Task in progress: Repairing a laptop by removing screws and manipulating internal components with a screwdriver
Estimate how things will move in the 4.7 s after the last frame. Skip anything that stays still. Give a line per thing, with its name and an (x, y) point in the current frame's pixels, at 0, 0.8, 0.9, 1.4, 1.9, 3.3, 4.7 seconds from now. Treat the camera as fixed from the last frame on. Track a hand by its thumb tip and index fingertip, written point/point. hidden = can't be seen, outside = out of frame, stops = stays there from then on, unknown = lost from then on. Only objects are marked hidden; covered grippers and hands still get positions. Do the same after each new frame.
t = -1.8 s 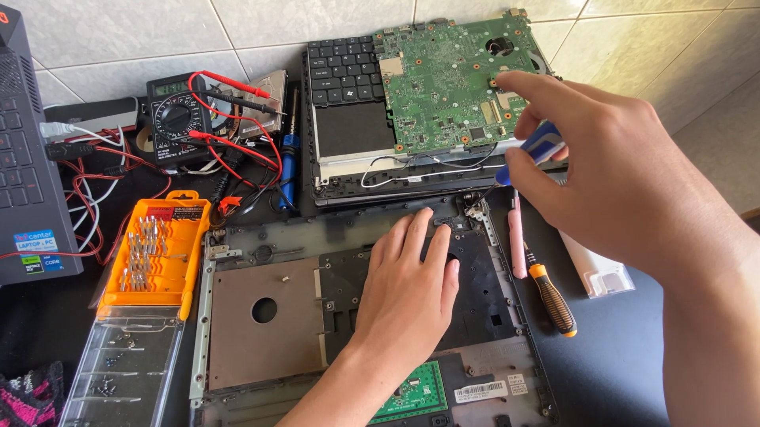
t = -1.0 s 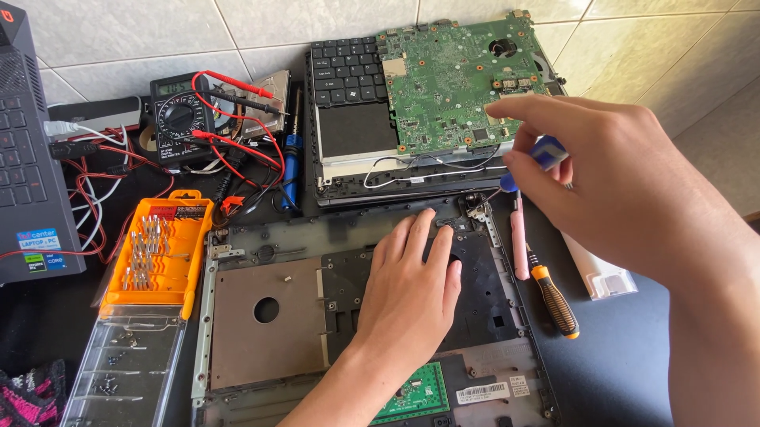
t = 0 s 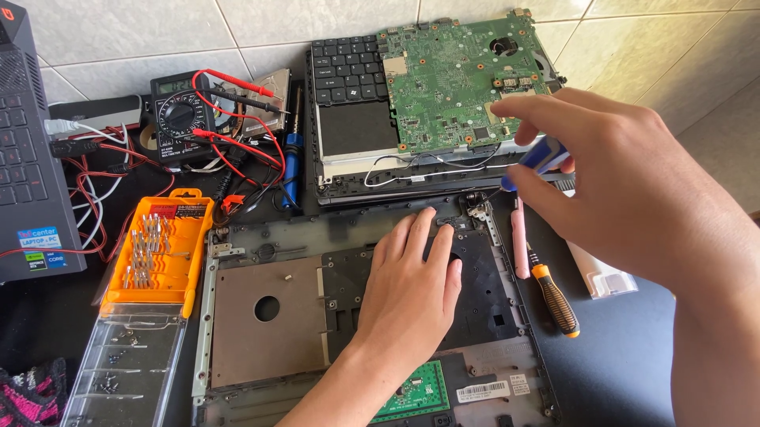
right hand: (519, 175)/(495, 110) (526, 175)/(484, 125) (497, 180)/(488, 119) (508, 148)/(495, 115) (517, 153)/(494, 114) (525, 163)/(494, 114) (528, 147)/(500, 85)

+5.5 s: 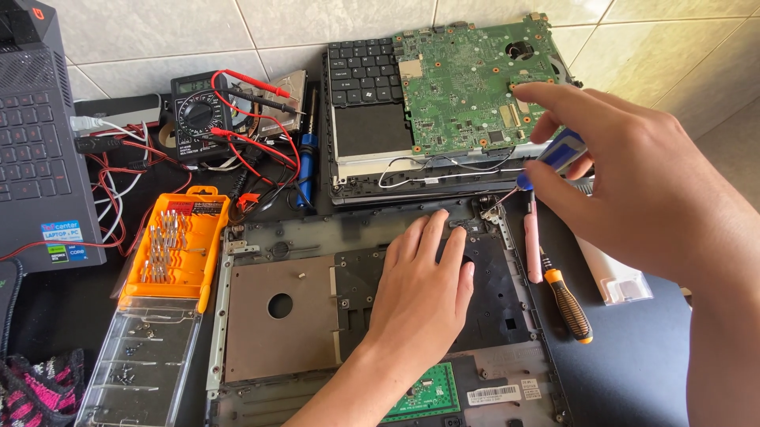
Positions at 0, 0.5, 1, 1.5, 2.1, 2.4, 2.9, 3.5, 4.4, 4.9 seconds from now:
blue-handled screwdriver: (547, 163) (551, 158) (559, 159) (579, 152) (605, 143) (593, 151) (571, 154) stops
left hand: (469, 264)/(461, 233) (469, 264)/(462, 234) (469, 254)/(451, 231) (441, 232)/(443, 237) (416, 233)/(427, 236) (468, 266)/(455, 238) (537, 310)/(505, 245) (529, 294)/(501, 247) (503, 290)/(501, 245) (505, 291)/(502, 245)
right hand: (543, 169)/(516, 97) (540, 167)/(522, 96) (542, 163)/(526, 94) (557, 156)/(545, 70) (587, 145)/(573, 66) (567, 156)/(554, 89) (547, 159)/(544, 102) (541, 156)/(542, 111) (538, 156)/(544, 123) (542, 156)/(546, 130)

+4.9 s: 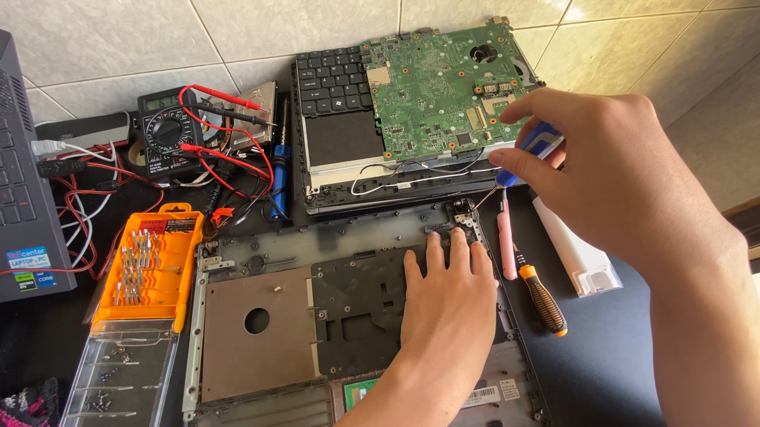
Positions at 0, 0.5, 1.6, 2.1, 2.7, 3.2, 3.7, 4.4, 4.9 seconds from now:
blue-handled screwdriver: (525, 154) (527, 159) (515, 161) (506, 174) (521, 165) (520, 160) stops
right hand: (499, 157)/(502, 131) (491, 147)/(529, 154) (475, 172)/(483, 112) (492, 177)/(455, 108) (494, 161)/(485, 110) (487, 160)/(488, 107) (485, 161)/(488, 101) (495, 149)/(489, 132) (516, 158)/(483, 118)

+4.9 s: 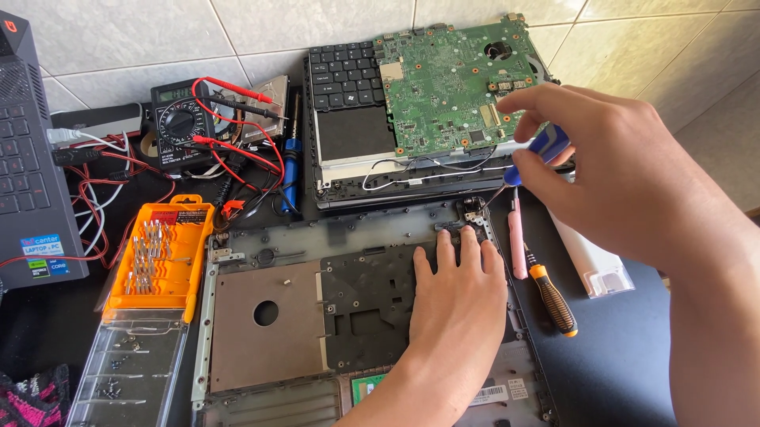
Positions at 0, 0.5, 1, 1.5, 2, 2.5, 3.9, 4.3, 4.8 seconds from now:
right hand: (533, 155)/(500, 114) (538, 163)/(507, 104) (508, 166)/(501, 110) (510, 154)/(514, 120) (517, 159)/(501, 124) (525, 161)/(508, 130) (528, 168)/(504, 115) (532, 169)/(502, 124) (510, 170)/(501, 113)

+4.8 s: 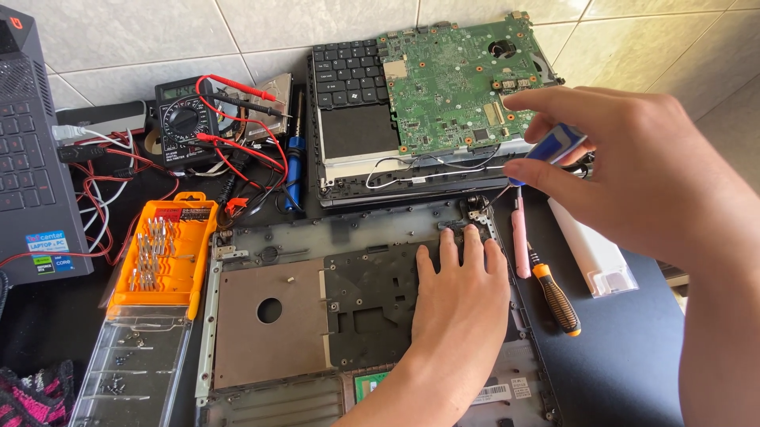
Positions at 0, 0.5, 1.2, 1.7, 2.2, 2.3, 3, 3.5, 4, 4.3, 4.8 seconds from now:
blue-handled screwdriver: (540, 157) (540, 159) (541, 153) (544, 157) (550, 156) (549, 158) (548, 168) (553, 167) (556, 163) (547, 164) (547, 157)
right hand: (516, 168)/(507, 111) (518, 177)/(501, 113) (536, 166)/(514, 84) (520, 173)/(515, 98) (519, 156)/(521, 107) (531, 157)/(514, 124) (516, 185)/(515, 122) (527, 155)/(520, 122) (531, 149)/(526, 120) (519, 170)/(508, 138) (534, 162)/(520, 139)

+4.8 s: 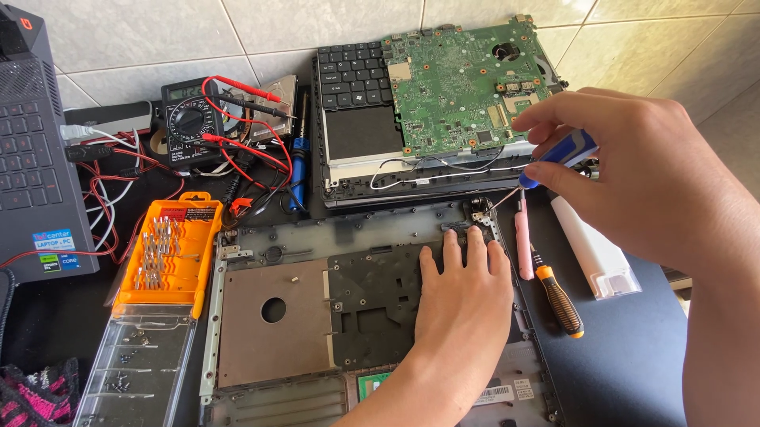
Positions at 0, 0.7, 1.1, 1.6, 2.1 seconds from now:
blue-handled screwdriver: (551, 160) (576, 144) (568, 151) (582, 141) (570, 150)
left hand: (489, 288)/(492, 243) (456, 227)/(460, 223) (453, 229)/(457, 229) (410, 199)/(415, 211) (399, 230)/(405, 240)
right hand: (537, 165)/(523, 142) (551, 144)/(549, 98) (544, 154)/(539, 100) (557, 139)/(556, 81) (543, 153)/(538, 95)

